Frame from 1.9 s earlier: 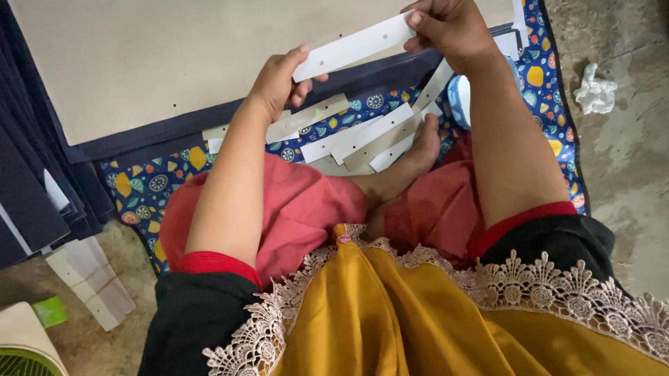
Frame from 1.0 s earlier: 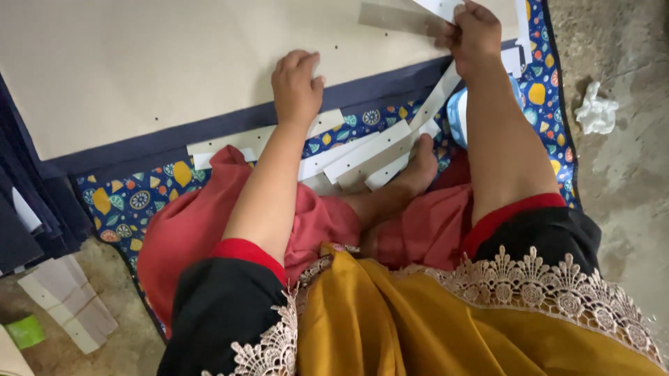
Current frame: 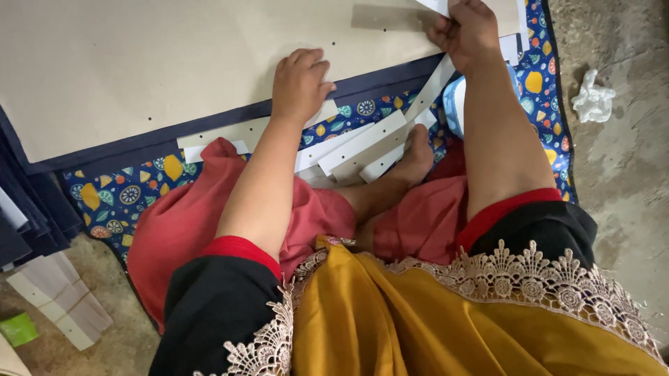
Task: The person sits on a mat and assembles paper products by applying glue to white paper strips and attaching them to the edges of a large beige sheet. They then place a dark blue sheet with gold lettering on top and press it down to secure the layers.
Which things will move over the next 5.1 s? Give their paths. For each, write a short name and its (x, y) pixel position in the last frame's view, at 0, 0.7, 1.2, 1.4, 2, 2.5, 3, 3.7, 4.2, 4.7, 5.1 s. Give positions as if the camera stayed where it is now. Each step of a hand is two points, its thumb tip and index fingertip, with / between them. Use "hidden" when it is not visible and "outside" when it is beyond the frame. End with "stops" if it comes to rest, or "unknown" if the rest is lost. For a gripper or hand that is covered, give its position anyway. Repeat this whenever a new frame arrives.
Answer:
white paper strip with two holes: (433, 4) outside (252, 27) (179, 55) (89, 96) (86, 95) (62, 105) (47, 115) (60, 105) (80, 95) (126, 100)
large beige sheet with dark blue back: (240, 54) (242, 56) (252, 62) (238, 67) (173, 91) (188, 82) (168, 87) (192, 74) (185, 78) (192, 78) (196, 81)
left hand: (332, 87)/(326, 67) (314, 72)/(320, 56) (128, 145)/(102, 139) (130, 150)/(108, 131) (111, 160)/(111, 152) (123, 158)/(80, 147) (114, 153)/(50, 178) (124, 149)/(123, 143) (115, 149)/(111, 139) (123, 151)/(127, 156) (77, 173)/(57, 167)
right hand: (447, 8)/(458, 10) (436, 0)/outside (284, 46)/(282, 46) (224, 73)/(222, 66) (125, 106)/(120, 97) (127, 107)/(122, 97) (108, 112)/(101, 103) (96, 111)/(89, 106) (104, 112)/(100, 104) (127, 103)/(120, 95) (182, 96)/(177, 88)

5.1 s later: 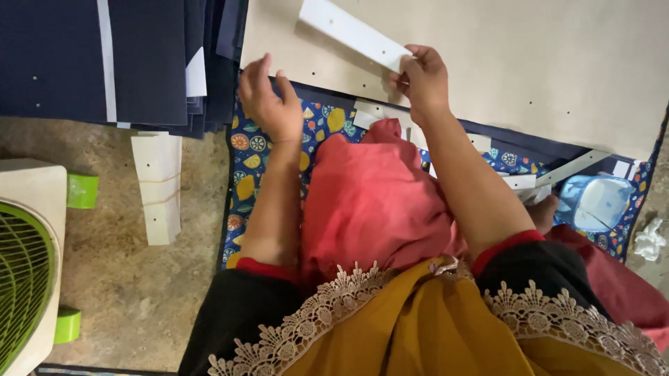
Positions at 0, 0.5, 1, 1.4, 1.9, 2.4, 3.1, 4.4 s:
white paper strip with two holes: (356, 37) (343, 80) stops
left hand: (276, 70)/(269, 56) (303, 66)/(291, 55) (299, 64)/(290, 53) (299, 66)/(289, 55) (297, 65)/(289, 54) (297, 65)/(288, 54) (297, 66)/(288, 55) (341, 107)/(342, 72)
right hand: (407, 62)/(406, 53) (391, 85)/(389, 79) (388, 88)/(386, 82) (389, 87)/(385, 79) (387, 87)/(385, 81) (386, 87)/(384, 80) (386, 87)/(384, 81) (370, 108)/(366, 77)

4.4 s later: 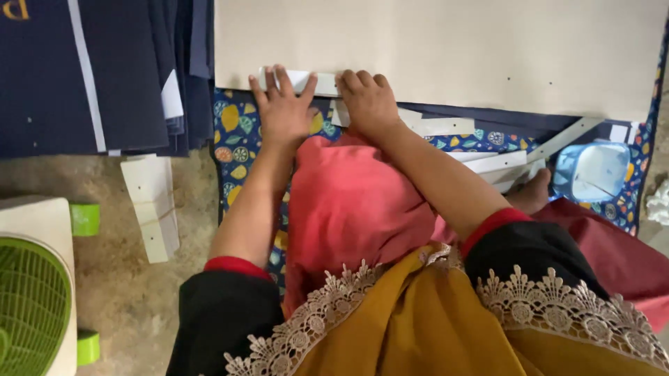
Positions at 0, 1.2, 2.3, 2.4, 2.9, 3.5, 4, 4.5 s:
white paper strip with two holes: (308, 84) (350, 78) stops
large beige sheet with dark blue back: (437, 50) (431, 34) (441, 24) (438, 24) (426, 28) stops
left hand: (318, 108)/(314, 74) (476, 100)/(478, 92) (465, 104)/(473, 99) (470, 106)/(473, 101) (456, 108)/(467, 104) (458, 108)/(467, 106) (467, 109)/(486, 105) (478, 94)/(491, 91)
right hand: (348, 106)/(339, 76) (496, 110)/(495, 100) (513, 125)/(521, 106) (511, 126)/(521, 109) (525, 127)/(541, 108) (526, 124)/(522, 115) (536, 114)/(523, 112) (545, 112)/(561, 112)

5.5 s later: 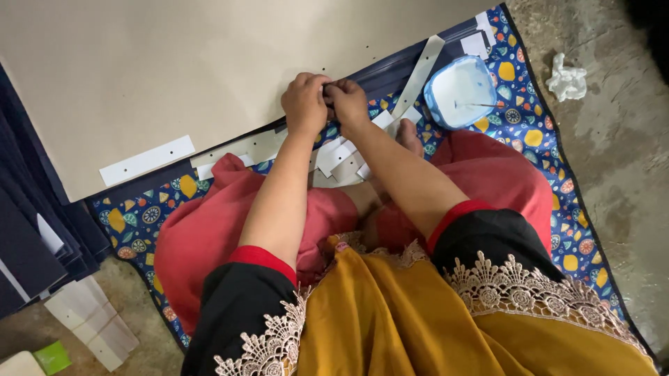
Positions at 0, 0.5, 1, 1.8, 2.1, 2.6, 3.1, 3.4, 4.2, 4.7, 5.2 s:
white paper strip with two holes: (274, 138) (274, 138) (274, 138) (274, 138) (301, 127) (309, 136) (345, 62) (343, 59) (353, 74) stops
large beige sheet with dark blue back: (230, 65) (231, 63) (233, 75) (241, 74) stops
left hand: (321, 87)/(328, 82) (322, 94)/(330, 87) (315, 98)/(325, 89) (282, 114)/(302, 97) (279, 109)/(299, 94) (284, 103)/(298, 92) (332, 101)/(313, 70) (317, 89)/(304, 65) (324, 97)/(324, 85) (327, 99)/(327, 91) (328, 99)/(328, 91)
right hand: (327, 87)/(328, 86) (381, 68)/(375, 67) (377, 68)/(363, 84) (331, 115)/(324, 107) (328, 117)/(318, 110) (335, 119)/(335, 118) (390, 35)/(395, 43) (391, 36)/(392, 41) (385, 80)/(381, 51) (386, 82)/(384, 54) (388, 76)/(384, 57)

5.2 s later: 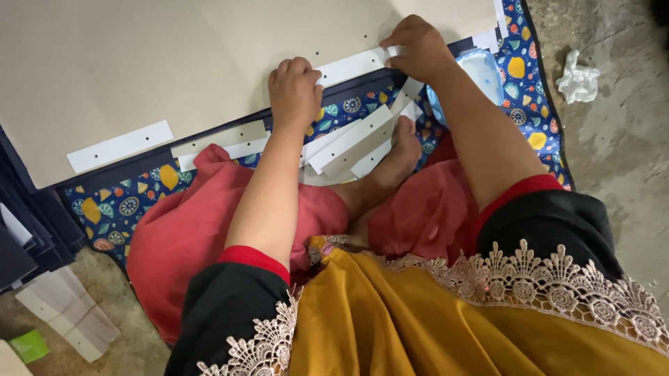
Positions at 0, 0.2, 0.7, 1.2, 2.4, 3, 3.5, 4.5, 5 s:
left hand: (319, 87)/(319, 79) (319, 87)/(319, 78) (318, 86)/(318, 79) (318, 86)/(318, 77) (314, 92)/(329, 70) (317, 87)/(322, 76) (314, 84)/(320, 75) (340, 94)/(344, 68) (341, 93)/(345, 68)
right hand: (387, 65)/(384, 43) (387, 58)/(384, 42) (379, 45)/(384, 43) (379, 45)/(385, 43) (374, 68)/(362, 62) (375, 86)/(357, 66) (373, 73)/(360, 62) (395, 53)/(380, 52) (392, 58)/(379, 50)

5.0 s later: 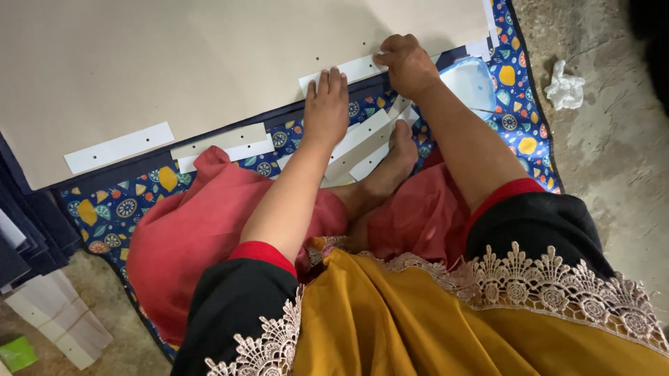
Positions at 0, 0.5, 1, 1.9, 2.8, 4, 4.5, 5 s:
white paper strip with two holes: (119, 148) (119, 148) (119, 148) (119, 148) (119, 148) (119, 148) (54, 51) outside
white paper strip with two holes: (347, 72) (345, 75) (344, 71) (343, 74) (345, 75) (345, 74) (324, 58) (163, 88)
large beige sheet with dark blue back: (226, 60) (226, 60) (226, 60) (226, 60) (226, 60) (210, 13) outside outside
left hand: (338, 98)/(342, 74) (318, 94)/(325, 77) (316, 97)/(326, 76) (325, 98)/(330, 73) (328, 97)/(334, 74) (315, 96)/(320, 70) (331, 94)/(303, 38) (268, 90)/(265, 83)
right hand: (388, 65)/(375, 57) (376, 83)/(364, 75) (349, 91)/(330, 78) (377, 75)/(369, 58) (368, 86)/(360, 72) (455, 28)/(480, 28) (476, 37)/(473, 44) (285, 74)/(288, 72)

